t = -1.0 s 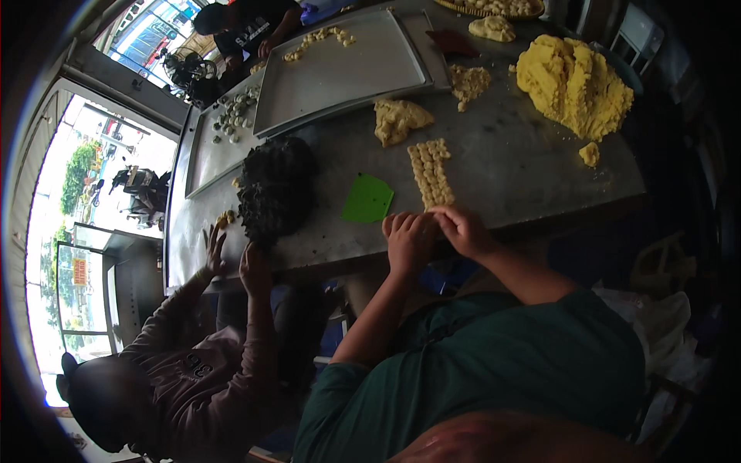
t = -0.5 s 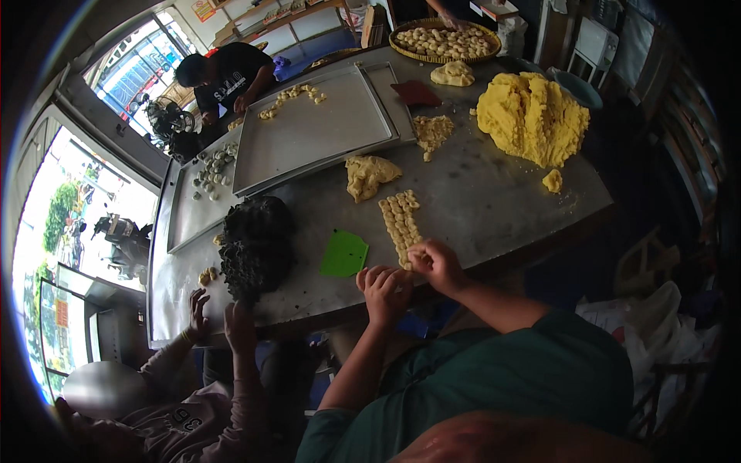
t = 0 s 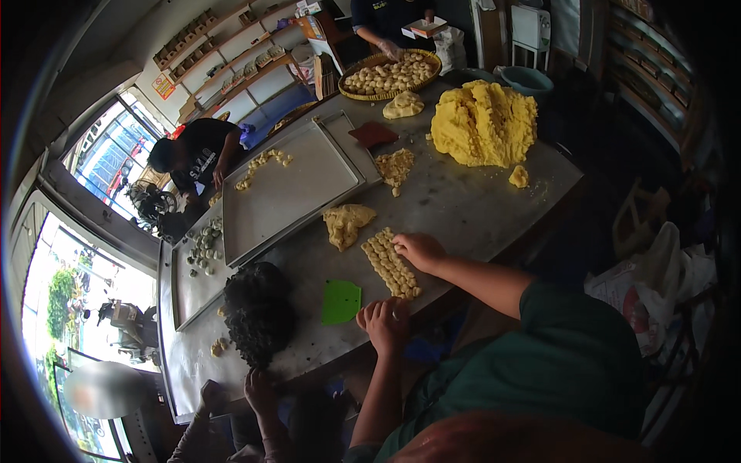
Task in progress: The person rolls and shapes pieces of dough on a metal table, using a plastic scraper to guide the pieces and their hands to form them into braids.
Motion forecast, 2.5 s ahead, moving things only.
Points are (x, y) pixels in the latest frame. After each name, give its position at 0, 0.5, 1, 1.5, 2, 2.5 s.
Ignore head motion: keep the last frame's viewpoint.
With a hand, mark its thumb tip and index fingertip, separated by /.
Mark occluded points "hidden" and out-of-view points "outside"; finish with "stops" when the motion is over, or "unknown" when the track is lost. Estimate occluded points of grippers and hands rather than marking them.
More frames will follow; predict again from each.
small pale dough piece: hidden hidden (400, 296) (401, 259) (399, 251) hidden
left hand: (403, 303)/(396, 301) (399, 307)/(384, 292) (399, 309)/(394, 301) (402, 304)/(396, 301) (403, 302)/(396, 297) (407, 303)/(400, 294)
right hand: (400, 250)/(396, 241) (400, 310)/(403, 300) (402, 304)/(397, 296) (407, 267)/(401, 261) (404, 256)/(399, 248) (407, 294)/(406, 288)

